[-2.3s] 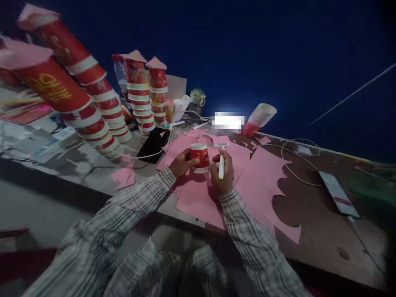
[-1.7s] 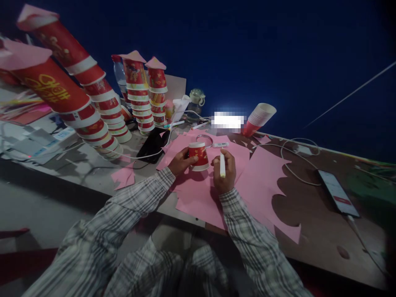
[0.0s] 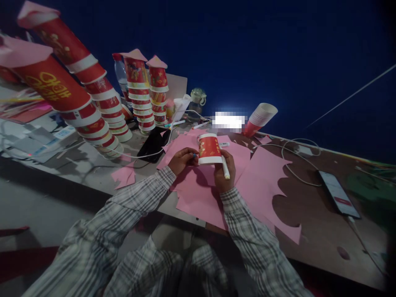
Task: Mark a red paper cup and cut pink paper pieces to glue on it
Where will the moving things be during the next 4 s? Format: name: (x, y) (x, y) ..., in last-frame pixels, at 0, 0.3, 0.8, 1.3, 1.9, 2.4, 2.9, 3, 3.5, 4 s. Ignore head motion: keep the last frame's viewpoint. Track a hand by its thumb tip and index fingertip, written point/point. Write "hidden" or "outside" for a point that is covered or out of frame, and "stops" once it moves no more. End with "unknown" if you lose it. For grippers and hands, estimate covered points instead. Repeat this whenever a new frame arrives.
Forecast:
red paper cup: (209, 149) (210, 149) (210, 150) (209, 150) (200, 155) (200, 155) (200, 155) (200, 155) (199, 153) hidden
white marker pen: (225, 167) (226, 166) (227, 167) (225, 168) (214, 170) (214, 170) (214, 169) (214, 168) (214, 168) (223, 163)
left hand: (197, 155)/(196, 154) (196, 162)/(196, 158) (203, 170)/(205, 156) (206, 170)/(203, 157) (203, 165)/(203, 153) (208, 167)/(206, 153) (204, 164)/(203, 151) (206, 166)/(204, 152) (205, 162)/(204, 151) unknown
right hand: (217, 157)/(218, 151) (216, 158)/(219, 151) (218, 158)/(220, 150) (218, 160)/(221, 150) (208, 165)/(210, 151) (209, 165)/(209, 151) (209, 165)/(209, 151) (209, 166)/(209, 151) (208, 167)/(209, 150) (211, 163)/(215, 149)

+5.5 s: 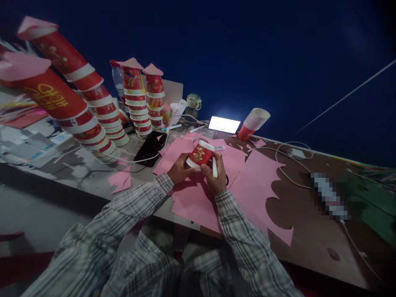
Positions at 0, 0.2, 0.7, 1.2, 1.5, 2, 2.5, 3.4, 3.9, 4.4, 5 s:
white marker pen: (215, 166) (217, 166) (219, 165) (216, 167) (220, 164) (221, 165) (220, 165) (217, 166) (231, 163) (226, 169) (222, 170)
left hand: (199, 168)/(195, 155) (199, 166)/(198, 157) (193, 158)/(198, 159) (201, 169)/(199, 158) (197, 164)/(198, 156) (195, 162)/(200, 157) (195, 162)/(199, 159) (199, 167)/(198, 158) (196, 161)/(195, 158) stops
right hand: (203, 164)/(211, 152) (206, 162)/(212, 152) (209, 162)/(213, 151) (203, 164)/(212, 152) (207, 161)/(213, 153) (209, 161)/(212, 153) (205, 163)/(211, 153) (202, 165)/(210, 154) (224, 158)/(224, 152) (215, 163)/(209, 166) (212, 163)/(208, 168)

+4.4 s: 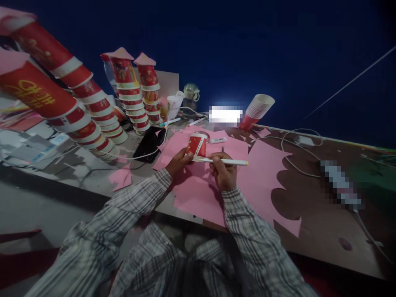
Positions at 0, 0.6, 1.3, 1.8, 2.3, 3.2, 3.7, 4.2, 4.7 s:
white marker pen: (226, 161) (222, 162) (225, 160) (228, 159) (231, 158) (231, 156) (234, 154) (213, 165) (212, 167)
left hand: (194, 153)/(194, 153) (195, 155)/(196, 152) (195, 154)/(194, 154) (195, 153)/(194, 154) (195, 152)/(194, 155) (193, 150)/(195, 155) (189, 147)/(194, 150) stops
right hand: (214, 156)/(209, 158) (211, 156)/(207, 161) (214, 155)/(210, 160) (218, 153)/(214, 158) (222, 151)/(217, 156) (223, 149)/(219, 154) (229, 146)/(222, 145) (202, 161)/(205, 148) (208, 160)/(204, 152)

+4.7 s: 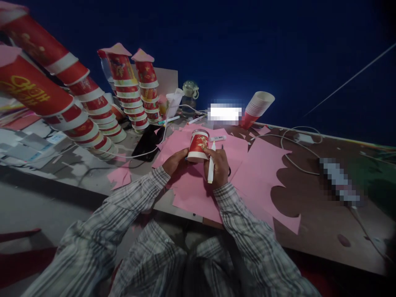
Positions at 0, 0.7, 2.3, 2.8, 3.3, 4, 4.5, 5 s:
white marker pen: (212, 166) (222, 159) (226, 156) (226, 156) (225, 156) (212, 161) (209, 167) (209, 168)
right hand: (207, 159)/(203, 151) (218, 155)/(208, 148) (222, 149)/(214, 153) (222, 148)/(215, 153) (221, 149)/(215, 154) (201, 161)/(206, 146) (204, 160)/(202, 151) (201, 162)/(200, 151)

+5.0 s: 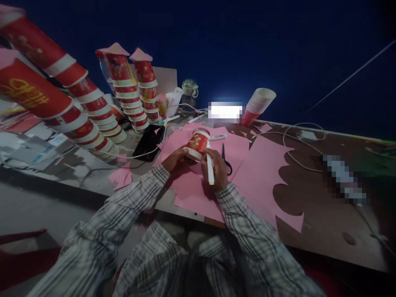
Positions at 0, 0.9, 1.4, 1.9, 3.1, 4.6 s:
white marker pen: (210, 167) (227, 153) (226, 153) (232, 153) (213, 169) (224, 157)
right hand: (202, 161)/(200, 150) (222, 147)/(214, 149) (221, 147)/(215, 150) (229, 146)/(221, 143) (204, 161)/(201, 150) (219, 148)/(209, 154)

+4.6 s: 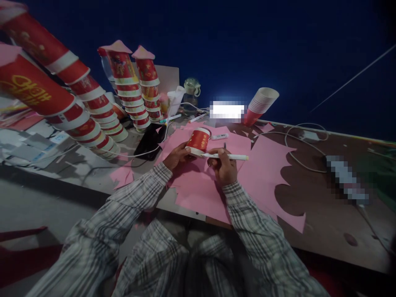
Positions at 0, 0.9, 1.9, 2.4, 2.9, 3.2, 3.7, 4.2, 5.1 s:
white marker pen: (226, 157) (222, 158) (210, 167) (225, 154) (225, 153) (231, 151) (230, 151) (227, 152) (224, 153)
right hand: (221, 147)/(211, 153) (215, 151)/(214, 142) (201, 161)/(199, 152) (219, 151)/(210, 151) (221, 149)/(212, 150) (226, 146)/(217, 148) (226, 146)/(216, 149) (224, 146)/(215, 151) (215, 150)/(217, 141)

